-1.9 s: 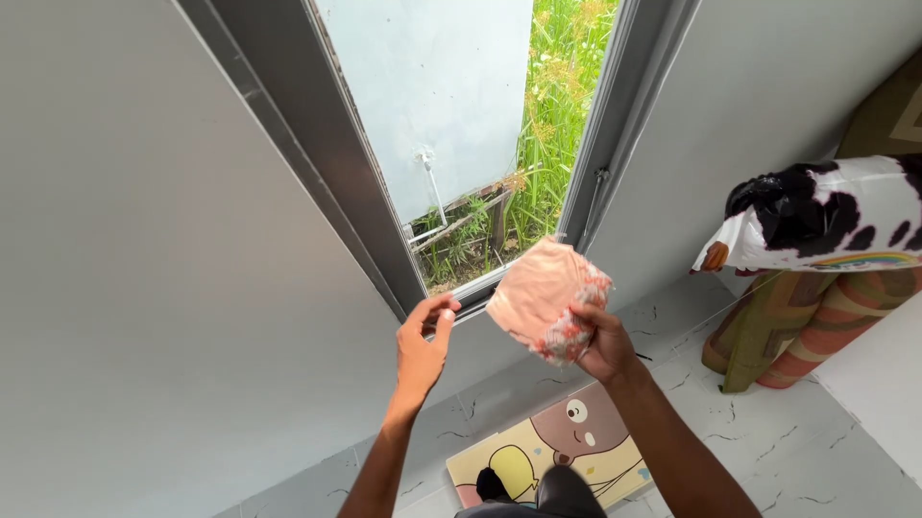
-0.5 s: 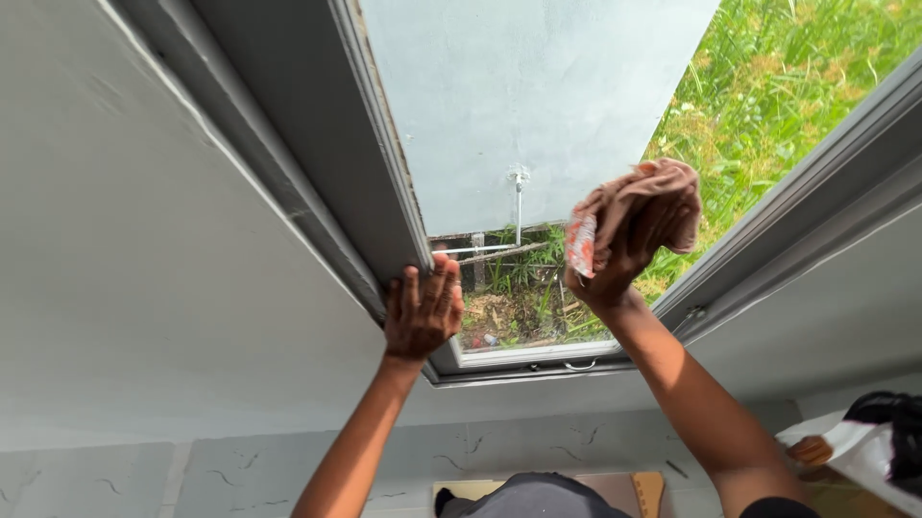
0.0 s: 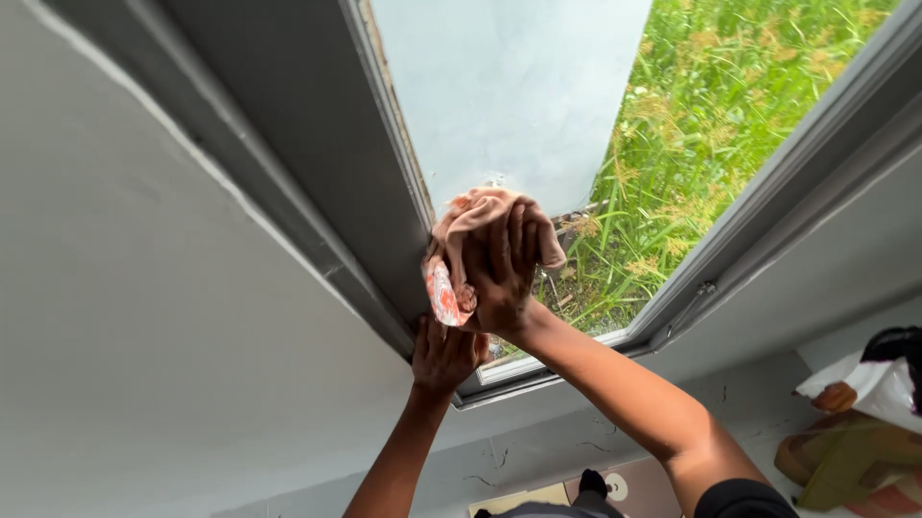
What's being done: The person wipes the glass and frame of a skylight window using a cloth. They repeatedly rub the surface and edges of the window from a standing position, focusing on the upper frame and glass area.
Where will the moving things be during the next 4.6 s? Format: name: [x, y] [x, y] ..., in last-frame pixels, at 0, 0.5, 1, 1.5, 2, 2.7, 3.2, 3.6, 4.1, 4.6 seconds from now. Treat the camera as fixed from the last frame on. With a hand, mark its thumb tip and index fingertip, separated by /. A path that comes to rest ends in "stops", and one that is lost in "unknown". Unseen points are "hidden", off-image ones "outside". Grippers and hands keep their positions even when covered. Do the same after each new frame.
pink cloth with orange-white patterned edge: [487, 245] [552, 222] [744, 151] [682, 150] [501, 183] [504, 308] [496, 241] [498, 235] [516, 231] [497, 221]
left hand: [480, 324]/[469, 308] [472, 303]/[474, 276] [457, 305]/[460, 276] [473, 305]/[478, 283] [477, 319]/[478, 296] [492, 378]/[474, 326] [496, 365]/[478, 323] [509, 321]/[498, 310] [583, 312]/[539, 255] [525, 229]/[480, 203]
right hand: [435, 287]/[463, 220] [521, 242]/[523, 204] [705, 177]/[756, 128] [636, 157]/[676, 112] [470, 206]/[470, 162] [485, 327]/[483, 297] [458, 280]/[466, 225] [476, 277]/[474, 212] [514, 270]/[509, 207] [728, 207]/[790, 162]

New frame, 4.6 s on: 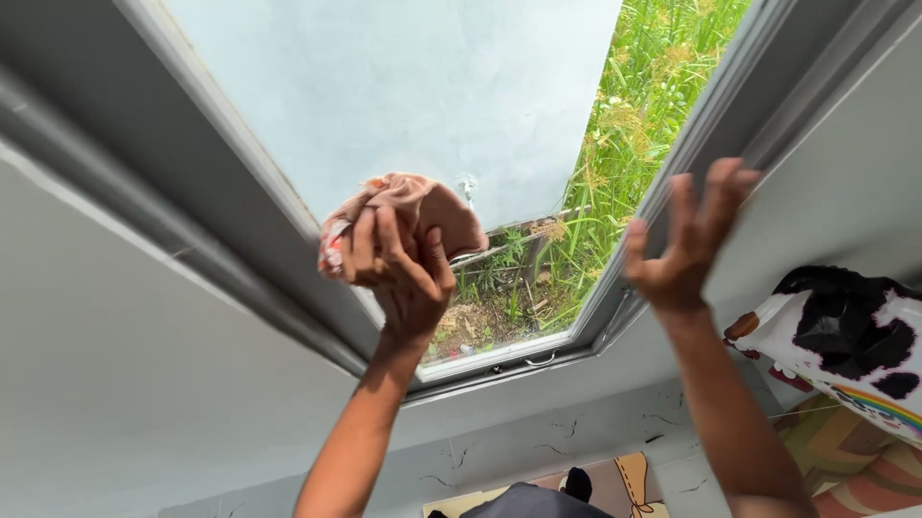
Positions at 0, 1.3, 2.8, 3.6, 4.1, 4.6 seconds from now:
pink cloth with orange-white patterned edge: [403, 224] [616, 115] [631, 170] [594, 223] [590, 225] [567, 164]
left hand: [435, 233]/[384, 206] [669, 100]/[673, 74] [677, 150]/[677, 129] [597, 254]/[603, 225] [548, 264]/[553, 233] [369, 288]/[358, 266]
right hand: [634, 217]/[683, 174] [678, 206]/[712, 161] [676, 207]/[707, 163] [642, 244]/[679, 203] [563, 279]/[587, 210] [512, 191]/[561, 148]

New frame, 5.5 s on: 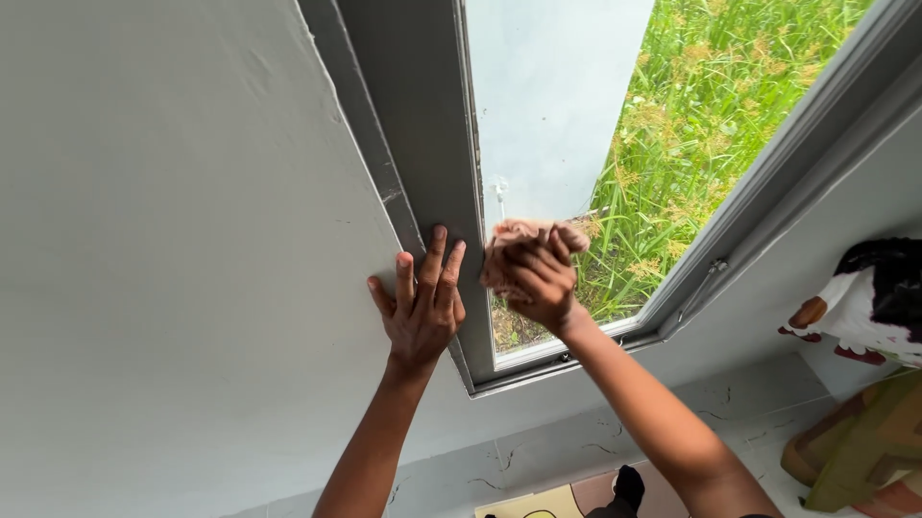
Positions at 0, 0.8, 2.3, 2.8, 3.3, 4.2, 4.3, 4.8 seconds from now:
pink cloth with orange-white patterned edge: [529, 255] [600, 152] [691, 174] [614, 179] [572, 149] [554, 199] [555, 205] [577, 218]
left hand: [438, 269]/[457, 240] [532, 242]/[546, 210] [598, 260]/[595, 230] [497, 266]/[492, 250] [495, 268]/[497, 241] [492, 269]/[489, 247] [495, 271]/[491, 250] [571, 268]/[572, 230]
right hand: [500, 271]/[500, 255] [552, 197]/[570, 143] [647, 222]/[685, 164] [578, 222]/[591, 174] [521, 186]/[525, 150] [516, 228]/[511, 203] [515, 233]/[511, 208] [553, 252]/[552, 224]

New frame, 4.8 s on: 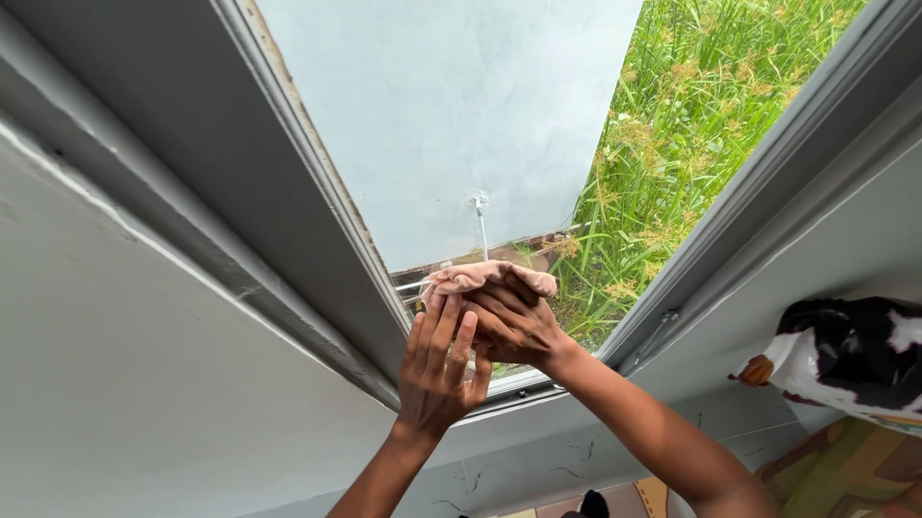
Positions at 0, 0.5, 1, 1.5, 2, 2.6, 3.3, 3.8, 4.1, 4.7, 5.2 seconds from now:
pink cloth with orange-white patterned edge: [487, 291] [550, 267] [560, 253] [626, 208] [704, 159] [663, 215] [635, 232] [543, 236] [485, 231] [476, 303] [490, 297]
left hand: [479, 345]/[469, 312] [561, 310]/[538, 272] [598, 272]/[574, 229] [666, 217]/[671, 180] [752, 177]/[768, 132] [678, 243]/[710, 224] [452, 314]/[447, 281] [418, 326]/[417, 295] [422, 338]/[416, 304] [419, 344]/[402, 309] [418, 338]/[406, 306]
right hand: [467, 322]/[461, 296] [533, 309]/[541, 273] [657, 255]/[685, 227] [678, 247]/[715, 217] [690, 254]/[708, 216] [683, 279]/[693, 250] [582, 257]/[622, 221] [483, 260]/[502, 238] [437, 262]/[424, 246] [429, 330]/[422, 318] [453, 324]/[448, 307]

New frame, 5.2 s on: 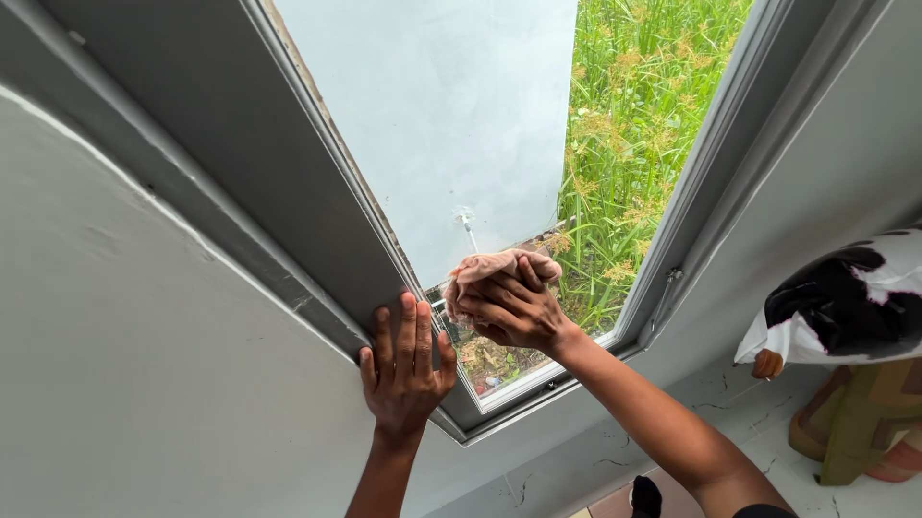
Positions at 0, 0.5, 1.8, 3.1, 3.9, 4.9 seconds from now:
pink cloth with orange-white patterned edge: [498, 282] [534, 248] [559, 243] [660, 180] [583, 154] [482, 277]
left hand: [439, 331]/[423, 302] [440, 332]/[426, 302] [432, 324]/[428, 302] [566, 241]/[564, 208] [506, 318]/[516, 285] [437, 339]/[432, 313]
right hand: [468, 315]/[461, 298] [494, 273]/[499, 252] [529, 272]/[523, 258] [615, 208]/[653, 159] [549, 193]/[552, 159] [452, 309]/[445, 295]

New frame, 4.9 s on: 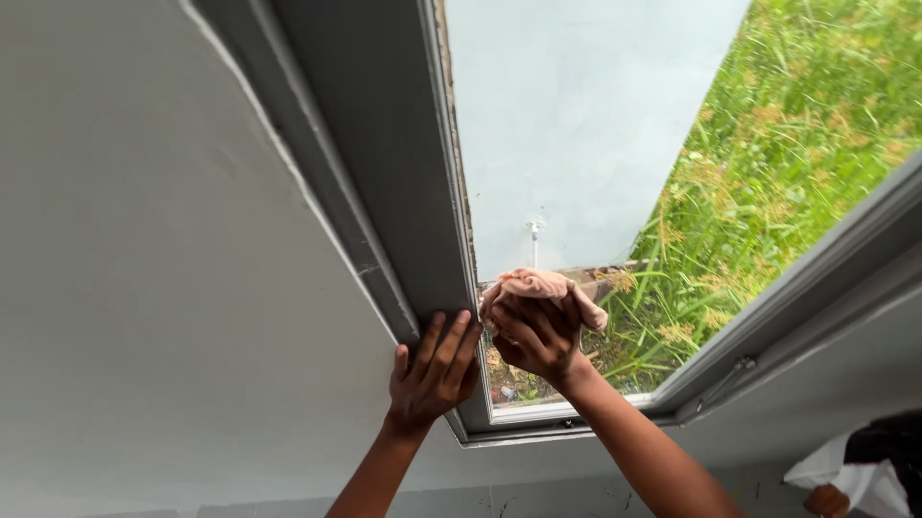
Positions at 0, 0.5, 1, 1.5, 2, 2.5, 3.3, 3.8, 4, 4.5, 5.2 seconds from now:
pink cloth with orange-white patterned edge: [540, 302] [609, 316] [731, 291] [742, 274] [794, 255] [785, 239] [793, 217] [728, 278] [709, 295] [716, 301] [694, 281]
left hand: [474, 349]/[478, 323] [469, 349]/[473, 329] [458, 347]/[457, 328] [487, 364]/[489, 356] [768, 371]/[815, 341] [819, 266]/[832, 230] [834, 239]/[848, 205] [764, 294]/[774, 268] [738, 312]/[751, 288] [720, 339]/[723, 305] [595, 344]/[583, 310]
right hand: [498, 323]/[497, 308] [567, 331]/[574, 318] [690, 296]/[716, 283] [696, 293]/[739, 257] [831, 280]/[867, 236] [817, 282]/[833, 259] [823, 291]/[833, 275] [824, 283]/[822, 266] [827, 279]/[821, 265] [737, 348]/[739, 320] [636, 310]/[690, 266]

